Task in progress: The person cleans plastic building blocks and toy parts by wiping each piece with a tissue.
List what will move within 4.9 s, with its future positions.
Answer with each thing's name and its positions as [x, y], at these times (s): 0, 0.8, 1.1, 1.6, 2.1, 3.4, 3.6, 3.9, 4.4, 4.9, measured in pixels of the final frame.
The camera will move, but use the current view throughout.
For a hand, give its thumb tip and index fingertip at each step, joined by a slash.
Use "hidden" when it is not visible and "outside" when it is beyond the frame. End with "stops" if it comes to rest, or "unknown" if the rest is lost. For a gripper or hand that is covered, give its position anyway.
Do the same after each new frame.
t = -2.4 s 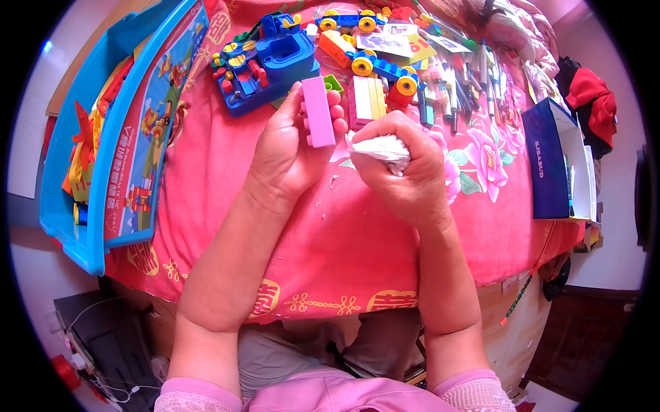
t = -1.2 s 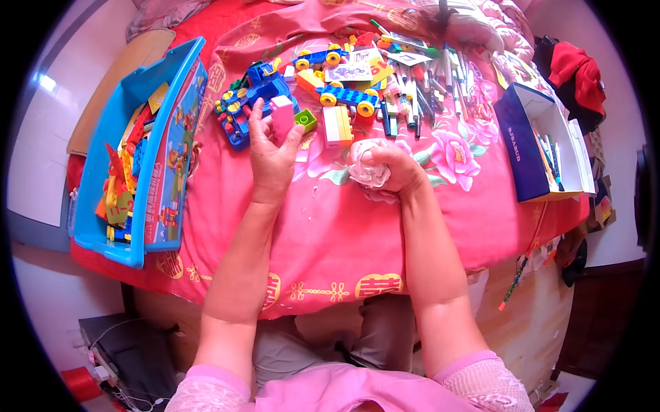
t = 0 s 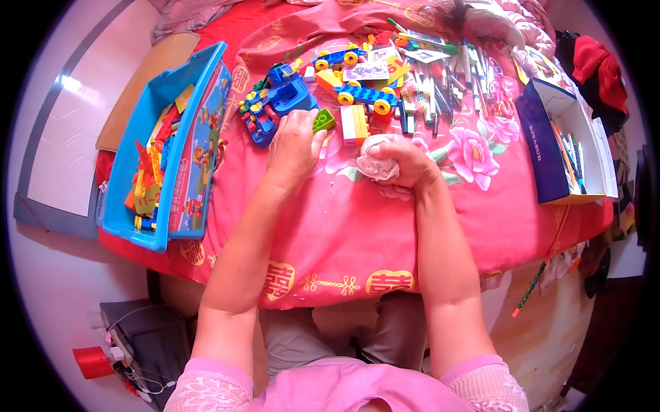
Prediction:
lime green building block: [323, 121] [313, 129] [322, 133] [329, 142] [322, 133] [329, 143] [325, 138] [329, 140] [316, 134] [327, 140]
crumpled white tissue: [377, 162] [355, 150] [337, 125] [339, 127] [322, 160] [359, 125] [358, 119] [344, 142] [344, 136] [343, 130]
left hand: [324, 132]/[316, 112] [299, 115]/[324, 120] [307, 119]/[328, 127] [318, 124]/[337, 131] [306, 119]/[329, 125] [314, 125]/[339, 131] [307, 121]/[332, 125] [312, 123]/[335, 129] [299, 120]/[322, 124] [314, 124]/[335, 128]
right hand: [375, 145]/[369, 161] [353, 140]/[349, 141] [321, 129]/[325, 114] [329, 133]/[327, 113] [316, 166]/[309, 146] [347, 126]/[351, 116] [346, 121]/[352, 110] [332, 149]/[333, 131] [327, 144]/[333, 130] [329, 136]/[338, 121]

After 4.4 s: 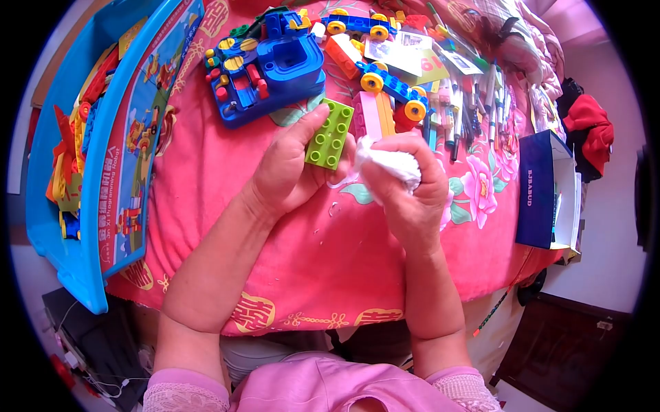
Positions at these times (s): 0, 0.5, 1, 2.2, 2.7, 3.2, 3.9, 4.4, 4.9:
lime green building block: [330, 134] [351, 151] [331, 133] [341, 158] [338, 154] [339, 151] [342, 159] stops
crumpled white tissue: [392, 165] [392, 154] [363, 192] [387, 162] [399, 163] [356, 174] [396, 162] [395, 168] [403, 171]
left hand: [309, 105]/[345, 123] [342, 127]/[362, 133] [308, 106]/[343, 115] [330, 121]/[361, 133] [328, 115]/[356, 119] [333, 121]/[364, 118] [334, 123]/[361, 126] [340, 120]/[359, 123] [328, 113]/[358, 125]
right hand: [362, 168]/[376, 148] [368, 156]/[384, 135] [344, 204]/[352, 173] [361, 166]/[382, 140] [369, 167]/[395, 140] [350, 180]/[356, 154] [366, 163]/[389, 140] [366, 172]/[385, 146] [381, 178]/[396, 149]

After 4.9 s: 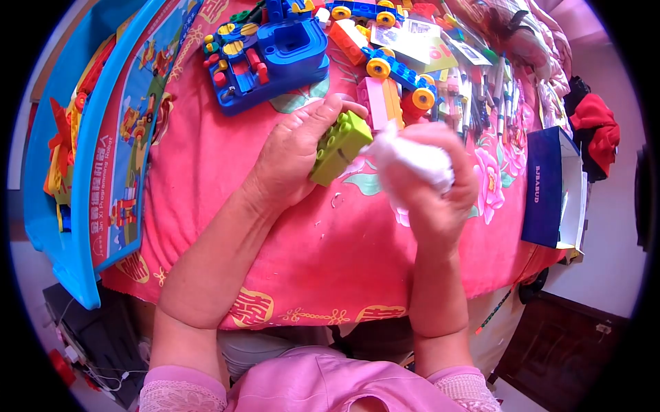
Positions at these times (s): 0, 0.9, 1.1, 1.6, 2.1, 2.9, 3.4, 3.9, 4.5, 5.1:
lime green building block: [341, 148] [353, 140] [344, 153] [348, 153] [333, 137] [339, 143] [344, 138] [339, 144] [342, 148] [337, 142]
crumpled white tissue: [412, 160] [419, 140] [417, 141] [397, 147] [334, 204] [380, 153] [363, 171] [368, 169] [382, 161] [370, 181]
left hand: [331, 98]/[363, 111] [324, 94]/[370, 107] [327, 101]/[368, 121] [333, 100]/[369, 122] [310, 84]/[349, 104] [316, 90]/[358, 106] [326, 93]/[358, 117] [321, 94]/[361, 112] [327, 97]/[366, 117] [315, 88]/[355, 107]
right hand: [388, 167]/[405, 136] [403, 133]/[415, 112] [395, 140]/[409, 117] [369, 149]/[386, 126] [332, 215]/[327, 190] [353, 159]/[373, 136] [344, 177]/[356, 151] [348, 170]/[365, 146] [351, 161]/[374, 142] [342, 185]/[357, 163]

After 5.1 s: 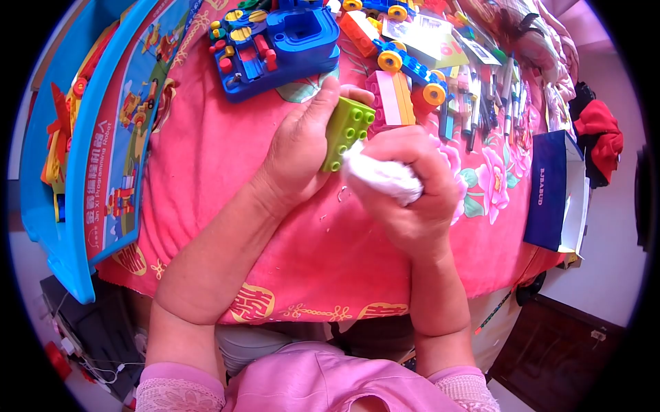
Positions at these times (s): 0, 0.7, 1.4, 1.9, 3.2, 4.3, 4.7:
lime green building block: [348, 134] [347, 148] hidden hidden hidden hidden hidden
crumpled white tissue: [383, 175] [467, 129] [447, 123] [453, 124] [450, 131] [459, 134] [416, 145]
blue toy car base with yellow wheels: [414, 70] [414, 70] [414, 70] [414, 70] [348, 101] [386, 138] [385, 128]
right hand: [352, 178]/[371, 155] [461, 119]/[466, 111] [454, 109]/[447, 103] [461, 111]/[455, 103] [463, 120]/[450, 109] [431, 125]/[461, 112] [396, 145]/[419, 118]

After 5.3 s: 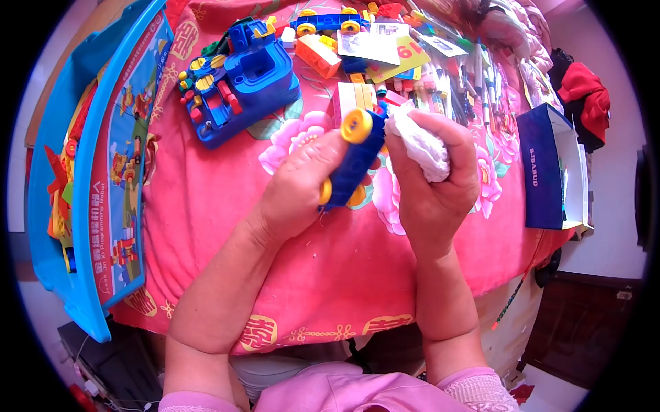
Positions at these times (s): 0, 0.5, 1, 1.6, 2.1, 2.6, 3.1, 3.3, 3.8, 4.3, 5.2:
crumpled white tissue: [420, 145] [333, 196] [343, 180] [420, 137] [369, 171] [400, 155] [375, 172] [367, 174] [398, 145] [394, 152] [358, 173]
blue toy car base with yellow wheels: [355, 158] [327, 129] [335, 135] [345, 151] [340, 156] [335, 161] [326, 155] [323, 155] [346, 150] [353, 175] [347, 160]
left hand: [335, 133]/[369, 142] [297, 114]/[334, 110] [307, 115]/[343, 113] [316, 124]/[356, 130] [327, 128]/[355, 133] [328, 128]/[353, 116] [320, 118]/[349, 115] [321, 119]/[349, 115] [308, 110]/[348, 109] [334, 128]/[353, 123] [317, 122]/[353, 118]
right hand: [386, 144]/[414, 119] [329, 197]/[328, 175] [337, 178]/[340, 159] [386, 140]/[414, 115] [352, 173]/[364, 147] [365, 161]/[391, 130] [350, 182]/[359, 152] [346, 180]/[354, 155] [377, 145]/[392, 123] [369, 160]/[387, 130] [344, 180]/[353, 150]

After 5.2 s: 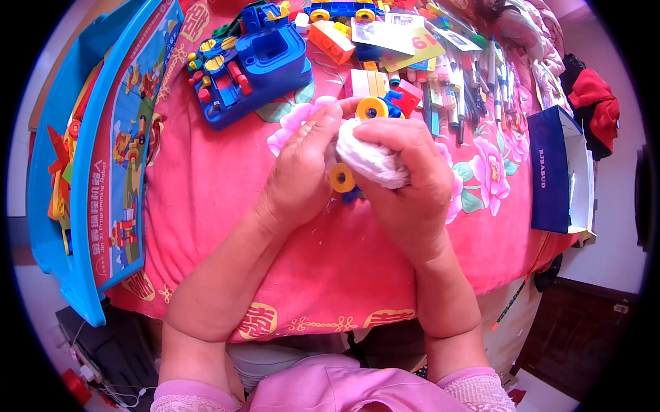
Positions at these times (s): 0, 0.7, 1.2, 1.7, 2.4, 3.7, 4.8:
crumpled white tissue: [370, 159] [363, 180] [402, 167] [419, 134] [375, 154] [343, 191] [373, 144]
blue toy car base with yellow wheels: [358, 146] [353, 148] [355, 153] [367, 170] [353, 142] [344, 121] [345, 132]
left hand: [329, 104]/[366, 103] [342, 120]/[357, 107] [330, 97]/[382, 110] [370, 152]/[385, 129] [345, 119]/[363, 99] [324, 103]/[340, 86] [333, 107]/[347, 96]
right hand: [355, 165]/[367, 134] [351, 186]/[357, 157] [366, 176]/[394, 138] [391, 138]/[412, 111] [366, 154]/[377, 130] [339, 193]/[339, 169] [358, 145]/[373, 113]

